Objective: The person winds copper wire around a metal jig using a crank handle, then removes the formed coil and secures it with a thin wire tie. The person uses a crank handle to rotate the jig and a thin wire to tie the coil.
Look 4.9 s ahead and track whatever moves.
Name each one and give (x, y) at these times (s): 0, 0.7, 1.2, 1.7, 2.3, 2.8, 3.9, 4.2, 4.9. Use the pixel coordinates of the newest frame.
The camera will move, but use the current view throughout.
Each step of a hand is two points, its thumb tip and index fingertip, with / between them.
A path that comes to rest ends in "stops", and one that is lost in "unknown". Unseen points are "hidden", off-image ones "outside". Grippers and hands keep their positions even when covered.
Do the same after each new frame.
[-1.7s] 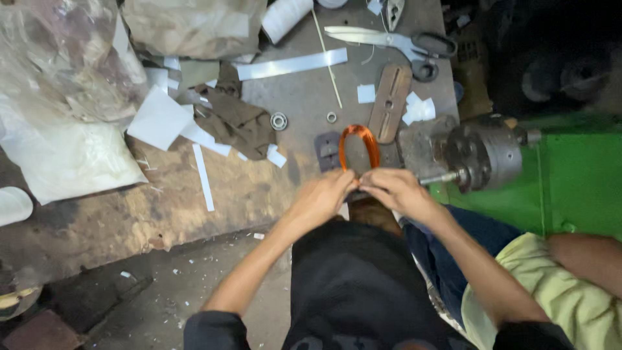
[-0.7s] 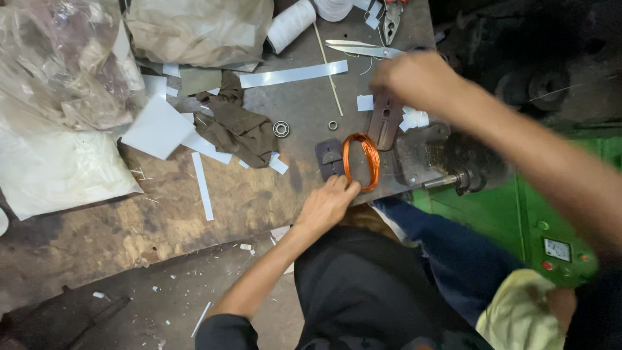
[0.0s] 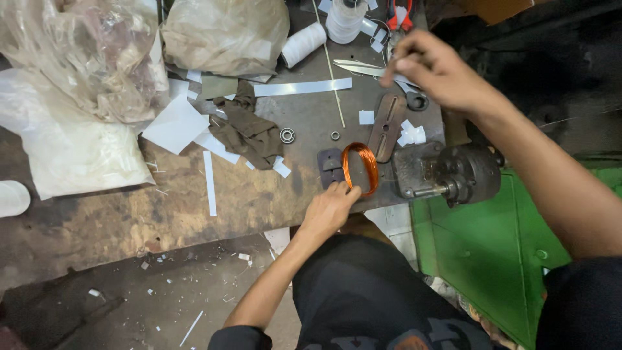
black-handled scissors: (382, 73) (370, 68) (380, 56) (348, 93) (373, 93) stops
long white thread: hidden hidden (359, 64) (359, 64) (349, 65) hidden (390, 150) (398, 139) (400, 143)
short white thread scrap: (391, 105) (386, 140) stops
right hand: (398, 70)/(394, 62) (376, 80)/(379, 61) (380, 70)/(385, 50) (352, 104)/(345, 87) (357, 71)/(361, 66) (419, 130)/(419, 127) (469, 216)/(495, 220) (474, 254)/(466, 259) (431, 126)/(434, 117)

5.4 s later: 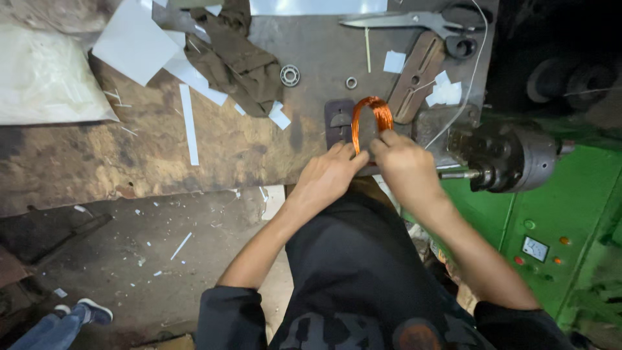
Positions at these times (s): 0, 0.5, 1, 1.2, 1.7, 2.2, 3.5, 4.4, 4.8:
long white thread: (457, 115) (427, 140) (414, 135) (414, 137) (417, 132) (415, 135) (414, 135) (385, 157) (419, 137)
left hand: (353, 168)/(360, 158) (349, 164)/(354, 155) (369, 194)/(343, 163) (373, 176)/(361, 158) (361, 185)/(347, 166) (361, 186)/(360, 175) (359, 175)/(357, 165) (363, 156)/(371, 144) (369, 158)/(378, 147)
right hand: (378, 156)/(378, 152) (369, 172)/(372, 158) (371, 162)/(376, 154) (370, 162)/(373, 153) (374, 155)/(377, 148) (370, 158)/(372, 150) (371, 162)/(376, 154) (383, 165)/(390, 160) (377, 154)/(374, 149)

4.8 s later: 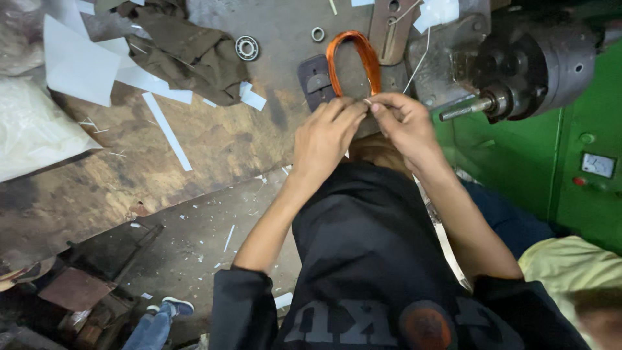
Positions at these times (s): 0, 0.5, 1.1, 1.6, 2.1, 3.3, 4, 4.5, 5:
copper wire coil: (353, 68) (354, 73) (350, 86) (348, 79) (353, 82) (356, 86) (356, 87) (363, 94) (364, 95)
long white thread: (413, 76) (411, 87) (403, 95) (403, 87) (410, 85) (412, 98) stops
left hand: (359, 121)/(365, 105) (362, 117)/(366, 100) (362, 120)/(363, 111) (362, 115)/(362, 105) (367, 123)/(368, 108) (374, 109)/(376, 106) (372, 121)/(376, 109) (383, 131)/(385, 121) (388, 121)/(389, 114)
right hand: (373, 107)/(368, 102) (373, 116)/(372, 112) (369, 125)/(372, 119) (373, 117)/(376, 110) (379, 117)/(379, 117) (384, 126)/(388, 123) (391, 128)/(392, 126) (385, 132)/(387, 122) (392, 129)/(389, 126)

